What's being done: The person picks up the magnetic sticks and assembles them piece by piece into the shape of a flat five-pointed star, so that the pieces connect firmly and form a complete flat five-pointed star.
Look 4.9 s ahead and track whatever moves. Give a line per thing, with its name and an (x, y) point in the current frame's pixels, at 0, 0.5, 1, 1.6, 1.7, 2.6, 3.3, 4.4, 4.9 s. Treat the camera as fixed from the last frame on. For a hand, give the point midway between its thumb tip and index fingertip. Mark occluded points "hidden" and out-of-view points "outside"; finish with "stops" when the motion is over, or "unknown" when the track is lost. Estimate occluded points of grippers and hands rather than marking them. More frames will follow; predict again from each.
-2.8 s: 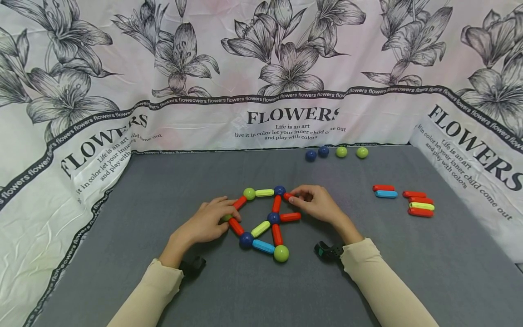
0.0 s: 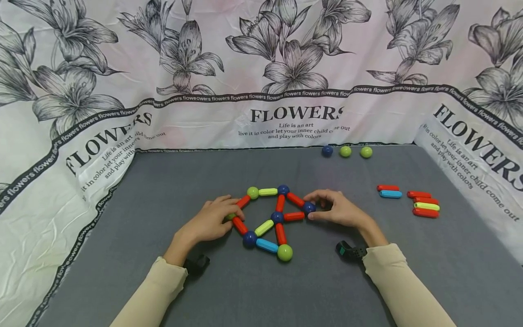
magnetic stick and ball star frame: (264, 223) (264, 222) (264, 225) (266, 224) (266, 224) (261, 223) (258, 222) (254, 223) (252, 222)
red magnetic stick: (296, 200) (296, 200) (296, 206) (299, 211) (299, 212) (281, 244) stops
dark blue magnetic ball: (309, 208) (308, 209) (309, 216) (310, 227) (310, 227) (248, 256) stops
light blue magnetic stick: (391, 193) (391, 193) (391, 193) (391, 193) (391, 193) (391, 193) hidden (389, 194) (364, 188)
right hand: (310, 208) (304, 210) (307, 209) (306, 209) (306, 209) (303, 217) (369, 179) (392, 191) (366, 189)

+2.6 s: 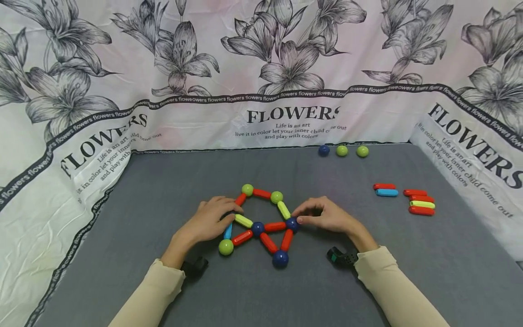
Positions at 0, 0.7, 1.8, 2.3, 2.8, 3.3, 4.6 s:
magnetic stick and ball star frame: (258, 223) (255, 223) (252, 223) (250, 223) (247, 220) stops
light blue magnetic stick: (387, 193) hidden (385, 193) (361, 187) (301, 213) (291, 224) (293, 224)
left hand: (244, 213) (243, 218) (239, 215) (239, 210) (227, 209) stops
right hand: (300, 217) (365, 178) (388, 190) (363, 188) (306, 214) (295, 224) (291, 230)

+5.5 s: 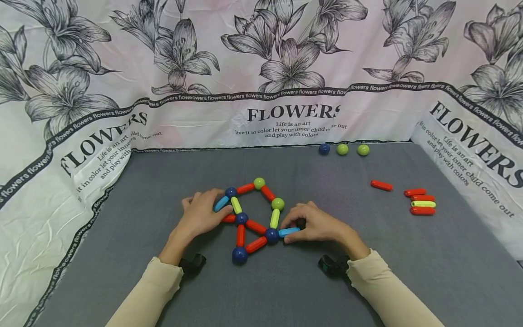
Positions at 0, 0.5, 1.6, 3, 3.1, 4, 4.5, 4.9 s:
red magnetic stick: (382, 185) (382, 185) (323, 193) (294, 214) stops
left hand: (233, 199) (236, 198) (239, 199) (239, 199) (239, 199) (239, 202) (234, 220) (233, 220)
right hand: (286, 237) (309, 202) (324, 195) (294, 224) (294, 224) (315, 197) (341, 177) (354, 171)

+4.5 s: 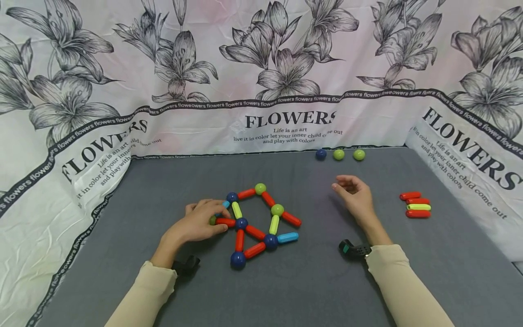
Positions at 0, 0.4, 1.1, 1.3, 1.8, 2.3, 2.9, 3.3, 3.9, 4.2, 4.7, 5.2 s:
green magnetic ball: (359, 154) (359, 154) (359, 154) (359, 154) (358, 160) (358, 163) (355, 171) (337, 183) (316, 209) (311, 222) (306, 230) (305, 233)
right hand: (338, 181) (350, 175) (372, 151) (365, 151) (359, 158) (360, 161) (357, 168) (339, 181) (318, 210) (314, 223) (307, 231) (299, 235)

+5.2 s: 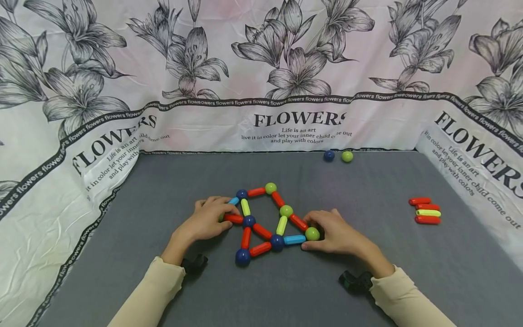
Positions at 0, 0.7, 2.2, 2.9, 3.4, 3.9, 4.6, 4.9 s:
green magnetic ball: (312, 234) (306, 240) (279, 258) stops
red magnetic stick: (427, 220) (427, 220) (427, 220) (427, 220) (427, 220) (427, 220) (400, 220) (382, 222)
yellow-green magnetic stick: (428, 213) (428, 213) (428, 213) (428, 213) (428, 213) (428, 213) (397, 210) (373, 210)
pair of red magnetic sticks: (424, 203) (424, 203) (424, 203) (424, 203) (424, 203) (424, 203) (395, 200) (369, 201)
left hand: (241, 220) (232, 205) (240, 214) stops
right hand: (305, 236) (301, 229) (352, 200) (423, 195) (448, 199) (442, 186) (402, 180) (372, 183)

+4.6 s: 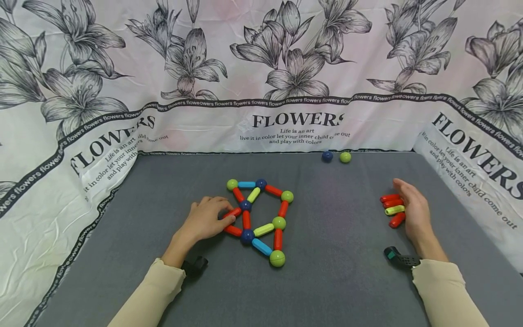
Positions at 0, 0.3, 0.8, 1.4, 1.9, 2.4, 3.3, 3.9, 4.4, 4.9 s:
red magnetic stick: (397, 220) (380, 222) (357, 227) (354, 224) (352, 225) (345, 213) (297, 223) (300, 227) stops
yellow-green magnetic stick: (395, 210) (371, 210) (346, 214) (344, 208) (344, 208) (344, 208) (344, 208) (346, 204) (335, 211) (306, 211)
pair of red magnetic sticks: (392, 201) (367, 201) (350, 200) (341, 197) stops
right hand: (399, 181) (370, 183) (343, 189) (348, 192) (354, 221) (348, 214) (301, 224) (347, 206) (337, 215) (309, 214)

